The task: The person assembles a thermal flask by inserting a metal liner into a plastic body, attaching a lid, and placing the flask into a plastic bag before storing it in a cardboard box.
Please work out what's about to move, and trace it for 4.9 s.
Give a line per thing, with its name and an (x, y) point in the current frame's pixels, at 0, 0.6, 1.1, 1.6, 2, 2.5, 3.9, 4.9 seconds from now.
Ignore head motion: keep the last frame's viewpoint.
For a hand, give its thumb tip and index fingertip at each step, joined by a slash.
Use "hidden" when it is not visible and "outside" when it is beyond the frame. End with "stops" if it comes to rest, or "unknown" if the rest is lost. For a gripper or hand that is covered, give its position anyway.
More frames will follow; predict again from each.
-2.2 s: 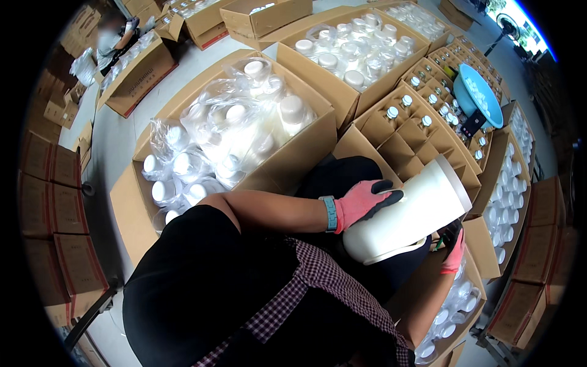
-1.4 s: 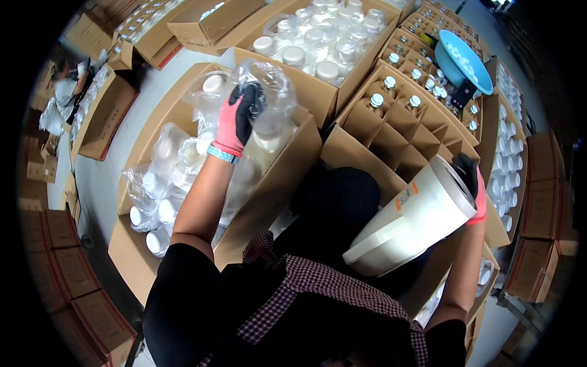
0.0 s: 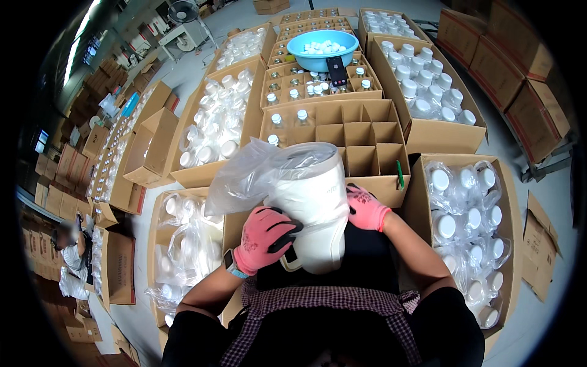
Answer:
white thermal flask: (312, 209) (332, 202) (173, 225) (166, 236) stops
clear plastic bag: (266, 176) (361, 174) (157, 231) (161, 228) (166, 233) (166, 233) hidden hidden
white thermal flask body: (212, 219) (212, 219) (212, 219) (212, 219) (218, 215) (221, 212) (147, 206) (303, 205)
clear plastic bag: (219, 218) (219, 218) (219, 218) (219, 218) (227, 217) (226, 215) (179, 203) (394, 221)
left hand: (290, 245)/(296, 229) (301, 233)/(297, 213) (173, 245)/(175, 231) (169, 243)/(172, 237) (218, 199)/(204, 196) (226, 218)/(213, 197) (100, 225)/(90, 201) (192, 212)/(213, 212)
right hand: (346, 216)/(339, 204) (364, 211)/(361, 194) (252, 259)/(232, 230) (288, 262)/(270, 241) (287, 253)/(272, 237) (288, 250)/(274, 240) (289, 238)/(276, 223) (374, 248)/(401, 199)

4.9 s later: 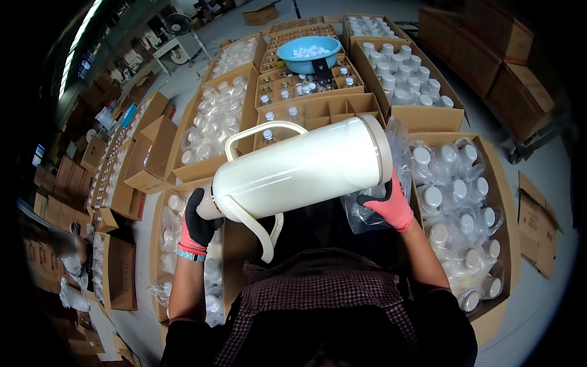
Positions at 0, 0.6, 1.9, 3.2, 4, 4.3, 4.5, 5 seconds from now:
white thermal flask body: (293, 172) (323, 206) (304, 203) (310, 178) stops
clear plastic bag: (378, 188) (392, 174) stops
round gray flask lid: (376, 149) (333, 159) (298, 158) (266, 128) (271, 128) (222, 122) (238, 160) (240, 150)
shiny metal liner: (268, 139) (268, 139) (268, 139) (268, 139) (268, 139) (268, 139) (268, 139) (259, 120)
left hand: (197, 189)/(216, 189) (318, 234)/(301, 183) (267, 137)/(290, 130) (268, 143)/(259, 138) (276, 143)/(264, 133) (233, 127)/(244, 123) (280, 140)/(285, 135) (286, 139)/(284, 127)
right hand: (361, 208)/(378, 162) (345, 198)/(351, 160) (328, 190)/(319, 142) (277, 124)/(277, 115) (277, 124)/(283, 117) (313, 87)/(300, 97) (276, 122)/(278, 117) (251, 112)/(252, 100)

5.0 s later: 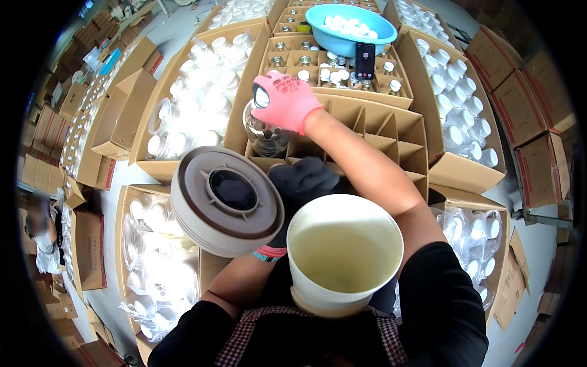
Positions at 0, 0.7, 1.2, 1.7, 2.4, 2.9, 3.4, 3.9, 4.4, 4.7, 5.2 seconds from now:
white thermal flask body: (343, 255) (334, 287) (330, 281) (335, 300) (343, 306) (341, 308) (314, 212) (315, 276) (314, 366) (366, 335) (338, 360)
round gray flask lid: (227, 200) (244, 258) (232, 245) (280, 150) (348, 212) (348, 211) (320, 159) outside (353, 357) (429, 283) (393, 337)
shiny metal liner: (266, 127) (371, 225) (329, 235) (343, 256) hidden hidden hidden hidden hidden hidden hidden
left hand: (310, 197)/(311, 171) (252, 226)/(271, 190) (253, 224)/(273, 202) (235, 184)/(213, 157) (320, 261)/(328, 213) (307, 213)/(320, 180) (277, 198)/(287, 193) (321, 240)/(334, 223) (297, 325)/(319, 293) (341, 335)/(355, 288) (319, 337)/(346, 300)
right hand: (256, 110)/(260, 87) (393, 242)/(399, 175) (316, 245)/(321, 202) (388, 174)/(347, 152) (388, 234)/(378, 202) (399, 247)/(378, 211) outside outside outside (400, 308)/(407, 255) outside/(356, 365)

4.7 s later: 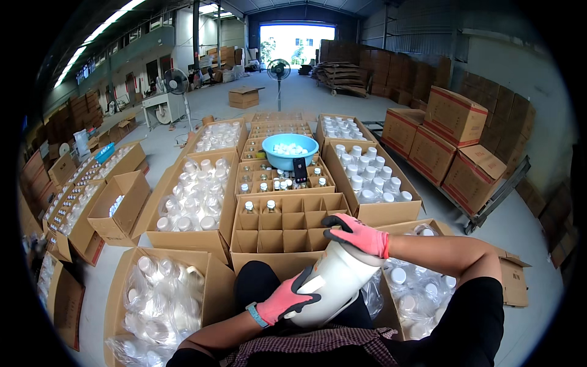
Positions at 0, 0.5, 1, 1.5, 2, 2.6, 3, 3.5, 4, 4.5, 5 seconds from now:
white thermal flask body: (332, 284) (319, 298) (311, 306) (317, 298) (327, 300) (322, 295) (314, 305) (312, 278) stops
clear plastic bag: (372, 294) (372, 294) (372, 294) (372, 294) (372, 294) (372, 294) (372, 294) (372, 294) (371, 271) (345, 167) (314, 178)
round gray flask lid: (358, 246) (343, 266) (335, 285) (340, 273) (350, 268) (337, 256) (331, 270) (314, 239) stops
left hand: (318, 299)/(317, 273) (302, 298)/(312, 275) (293, 303)/(307, 280) (297, 304)/(309, 283) (296, 305)/(307, 281) (297, 311)/(296, 282) (287, 312)/(287, 286) (296, 315)/(281, 285) (254, 235)/(260, 233) (299, 184)/(303, 187) (273, 200)/(270, 190)
right hand: (330, 236)/(326, 222) (347, 296)/(319, 262) (349, 308)/(314, 282) (353, 305)/(315, 259) (365, 271)/(351, 253) (343, 255)/(333, 240) (332, 272)/(336, 251) (339, 218)/(353, 213) (372, 254)/(368, 247) (305, 203)/(307, 190) (329, 187)/(314, 186)

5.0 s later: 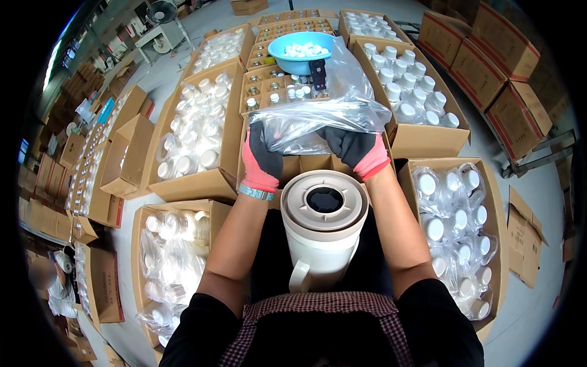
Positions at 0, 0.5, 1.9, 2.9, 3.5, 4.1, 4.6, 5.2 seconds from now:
white thermal flask body: (321, 250) (328, 253) (304, 210) (161, 243) (204, 228) (203, 234) (200, 234) (196, 232)
clear plastic bag: (326, 110) (330, 202) (285, 223) (163, 250) (202, 234) (201, 240) (198, 240) (194, 240)
round gray flask lid: (325, 202) (333, 212) (297, 135) hidden hidden hidden hidden hidden
white thermal flask body: (172, 225) (172, 225) (172, 225) (172, 225) (172, 225) (186, 222) (160, 223) (310, 270)
clear plastic bag: hidden hidden (180, 228) (180, 228) (180, 228) (190, 220) (172, 217) (323, 263)
round gray flask lid: hidden hidden hidden hidden hidden hidden (234, 199) (394, 248)
left hand: (273, 133)/(267, 119) (301, 291)/(301, 276) (291, 218)/(267, 192) (154, 243)/(155, 227) (166, 228)/(162, 223) (196, 221)/(194, 216) (129, 212)/(128, 194) (204, 273)/(225, 261)
right hand: (357, 110)/(333, 107) (348, 227)/(339, 202) (323, 261)/(344, 223) (145, 247)/(140, 227) (210, 225)/(203, 215) (212, 253)/(208, 238) (268, 224)/(265, 183) (386, 266)/(396, 247)

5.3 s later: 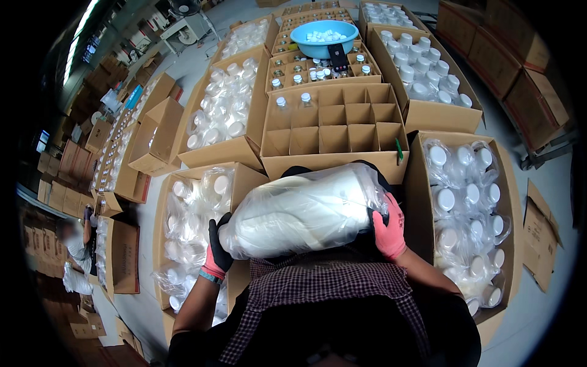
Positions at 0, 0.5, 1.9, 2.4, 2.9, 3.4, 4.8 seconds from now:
white thermal flask body: (301, 213) (296, 206) (328, 194) (319, 194) (320, 182) stops
clear plastic bag: (316, 209) (390, 169) hidden (408, 212) hidden hidden hidden
round gray flask lid: (374, 191) (356, 178) (322, 142) (312, 147) (310, 160) (286, 98) (284, 118)
left hand: (211, 223)/(229, 215) (210, 224)/(226, 216) (310, 163)/(313, 141) (288, 146)/(298, 131) (272, 140)/(283, 122) (284, 121)/(265, 87) (287, 140)/(279, 124)
right hand: (374, 212)/(380, 195) (399, 223)/(403, 209) (324, 147)/(317, 130) (316, 203)/(322, 157) (331, 189)/(332, 151) (315, 78)/(291, 87) (289, 125)/(295, 109)

